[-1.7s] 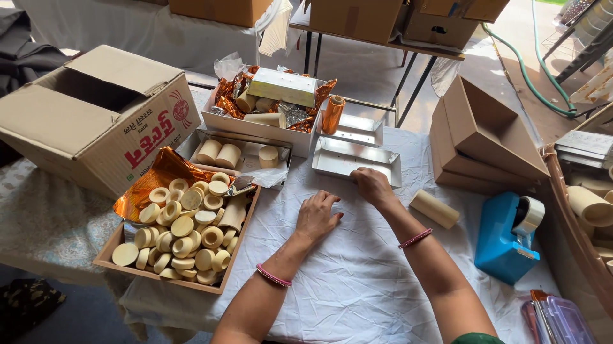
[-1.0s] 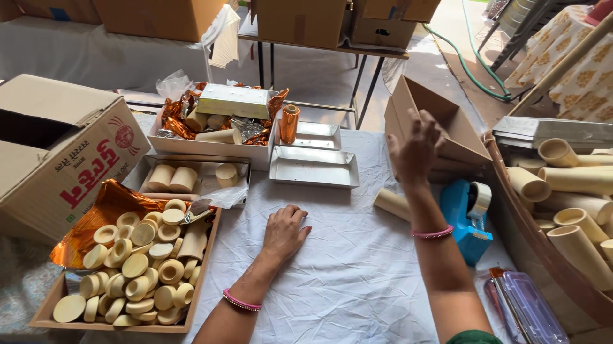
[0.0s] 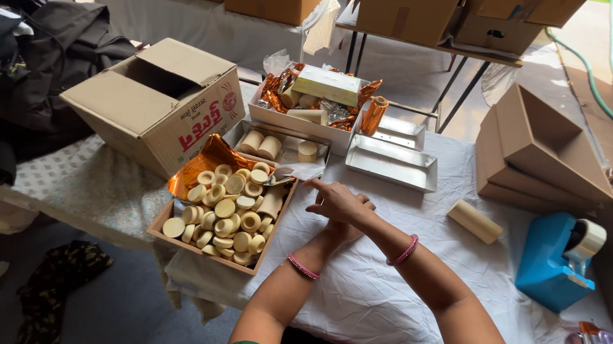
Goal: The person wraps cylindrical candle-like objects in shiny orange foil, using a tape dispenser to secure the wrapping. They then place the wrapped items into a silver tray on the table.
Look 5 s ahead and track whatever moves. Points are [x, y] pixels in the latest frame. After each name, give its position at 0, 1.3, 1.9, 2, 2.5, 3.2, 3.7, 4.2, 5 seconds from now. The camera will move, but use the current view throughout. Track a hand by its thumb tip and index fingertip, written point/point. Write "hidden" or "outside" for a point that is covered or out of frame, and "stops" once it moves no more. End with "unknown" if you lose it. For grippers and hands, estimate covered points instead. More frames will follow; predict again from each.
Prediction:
cream hollow cylinder: [306, 116] [311, 112] [335, 101] [350, 125] [399, 219] [377, 216] [407, 221] stops
orange and silver foil sheet: hidden hidden hidden hidden hidden hidden hidden [277, 170] [297, 159]
left hand: [378, 222]/[374, 207] [383, 221]/[379, 204] [385, 213]/[383, 204] [378, 200]/[379, 192] [382, 235]/[384, 208] [378, 232]/[376, 203] [306, 195]/[291, 180] [272, 181]/[258, 138] [289, 188]/[290, 178]
right hand: [309, 210]/[305, 185] [323, 123]/[332, 104] [345, 99]/[353, 83] [364, 121]/[367, 112] [419, 223]/[424, 211] [361, 212]/[361, 202] [297, 179]/[303, 173] [288, 169]/[292, 166] [296, 160]/[293, 159]

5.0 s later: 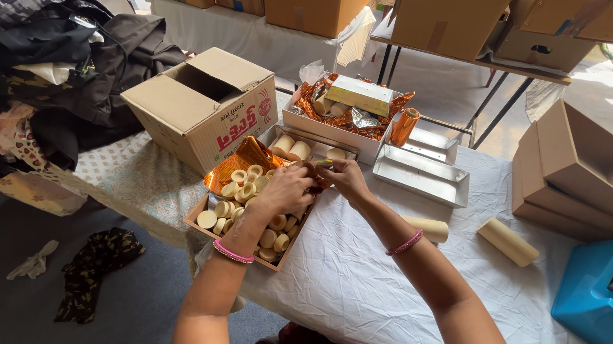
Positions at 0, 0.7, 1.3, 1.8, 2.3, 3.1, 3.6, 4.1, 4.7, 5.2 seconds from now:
cream hollow cylinder: [427, 229] [427, 229] [427, 229] [427, 229] [427, 229] [527, 285] [443, 249] [427, 247] [429, 261] [396, 256]
orange and silver foil sheet: [319, 166] [314, 156] [364, 161] [423, 175] [419, 192] [428, 217] [432, 264] [423, 267] [422, 272] [422, 272]
left hand: [310, 194]/[311, 185] [316, 194]/[312, 184] [311, 198]/[310, 187] [408, 231]/[399, 168] [391, 165]/[391, 155] [414, 266]/[420, 254] [391, 272]/[406, 226] [395, 276]/[391, 215] [386, 286]/[393, 221] [386, 281]/[399, 225]
right hand: [318, 167]/[315, 167] [338, 156]/[337, 159] [416, 137]/[411, 140] [438, 184]/[439, 177] [423, 209]/[430, 191] [537, 309]/[493, 260] [434, 260]/[440, 240] [420, 265]/[421, 236] [427, 272]/[439, 250] [398, 272]/[407, 254]

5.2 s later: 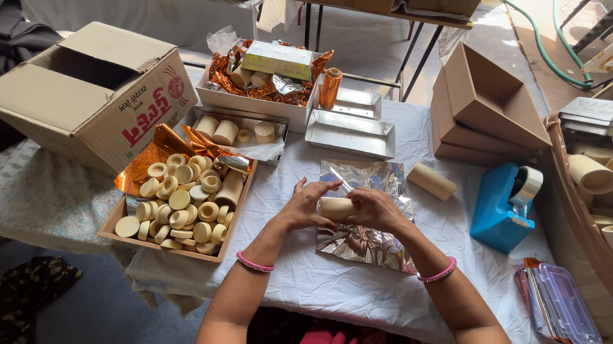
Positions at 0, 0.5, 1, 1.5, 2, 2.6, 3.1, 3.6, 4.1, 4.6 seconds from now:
orange and silver foil sheet: [364, 220] [372, 205] [356, 191] [366, 193] [368, 186] [364, 189] [359, 186] [363, 193] stops
left hand: [335, 234]/[340, 178] [336, 219]/[342, 198] [338, 233]/[338, 197] [331, 201]/[337, 195] [337, 192]/[336, 188] [336, 190]/[334, 192] [340, 214]/[340, 193] stops
right hand: [345, 223]/[352, 204] [364, 252]/[362, 244] [374, 198]/[369, 195] [432, 197]/[427, 190] [353, 216]/[344, 206] [352, 214]/[354, 197] [354, 213]/[354, 187] [409, 201]/[417, 202] [417, 217]/[412, 214] [423, 219]/[423, 202]

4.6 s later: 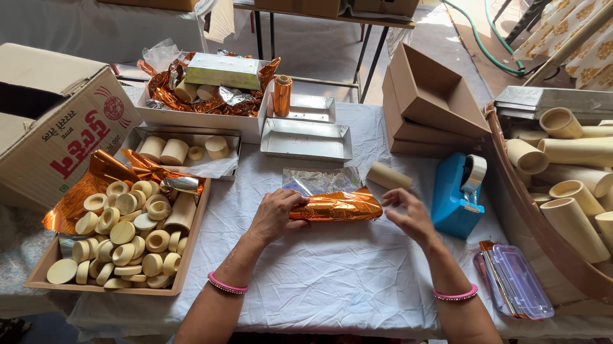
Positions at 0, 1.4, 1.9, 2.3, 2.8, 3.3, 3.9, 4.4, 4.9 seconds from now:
orange and silver foil sheet: [331, 199] [333, 206] [328, 198] [329, 201] [330, 201] [330, 202] [330, 203] [328, 212] [327, 209]
left hand: [308, 226]/[304, 203] [302, 231]/[311, 210] [303, 228]/[308, 202] [301, 247]/[302, 206] [299, 247]/[302, 203] [301, 235]/[298, 204] [303, 231]/[305, 204] [308, 240]/[299, 214] [307, 228]/[301, 207]
right hand: [387, 214]/[385, 198] [404, 193]/[408, 187] [309, 228]/[309, 203] [318, 235]/[310, 209] [314, 233]/[310, 208] [316, 234]/[312, 209] [316, 227]/[314, 206] [331, 196]/[332, 188] [326, 227]/[319, 214]

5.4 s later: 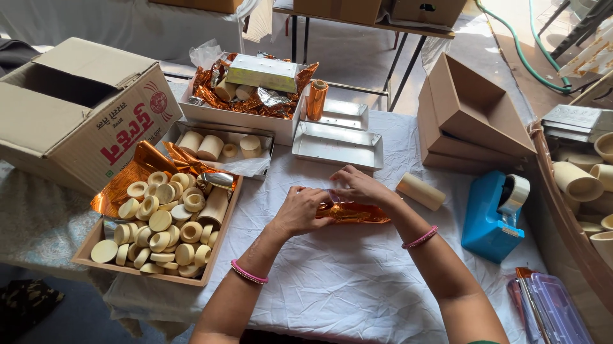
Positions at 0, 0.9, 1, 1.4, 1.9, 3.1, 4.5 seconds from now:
orange and silver foil sheet: [350, 210] [348, 211] [348, 209] [346, 200] [354, 189] [355, 188] [349, 202]
left hand: [331, 220]/[328, 202] [327, 212]/[329, 196] [328, 214]/[329, 189] [327, 213]/[324, 200] [331, 203]/[324, 196] [330, 207]/[325, 194] [330, 208]/[325, 192]
right hand: [332, 192]/[333, 180] [348, 221]/[337, 205] [345, 223]/[336, 207] [351, 210]/[352, 199] [539, 229]/[545, 231] [511, 230]/[507, 231] [351, 206]/[334, 158]

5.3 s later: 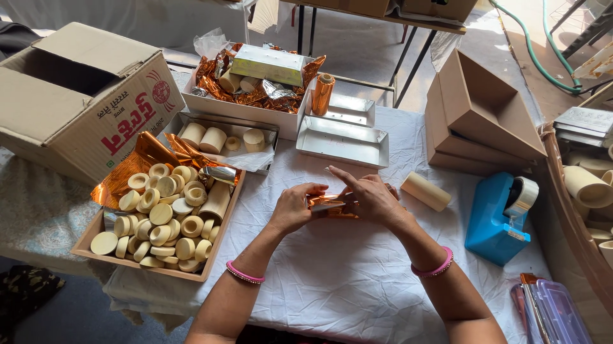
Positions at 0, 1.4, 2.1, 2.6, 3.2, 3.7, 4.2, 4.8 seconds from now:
orange and silver foil sheet: [340, 204] [353, 192] [346, 209] stops
left hand: [324, 210]/[327, 187] [329, 210]/[317, 197] [324, 231]/[323, 206] [321, 226]/[322, 203] [323, 218]/[324, 195] [330, 218]/[326, 194] [329, 211]/[325, 198] [327, 212]/[323, 200]
right hand: [340, 211]/[331, 169] [342, 219]/[338, 167] [342, 225]/[336, 175] [342, 225]/[338, 174] [343, 211]/[326, 161] [332, 189]/[322, 158] [342, 188]/[323, 158] [342, 216]/[330, 178]

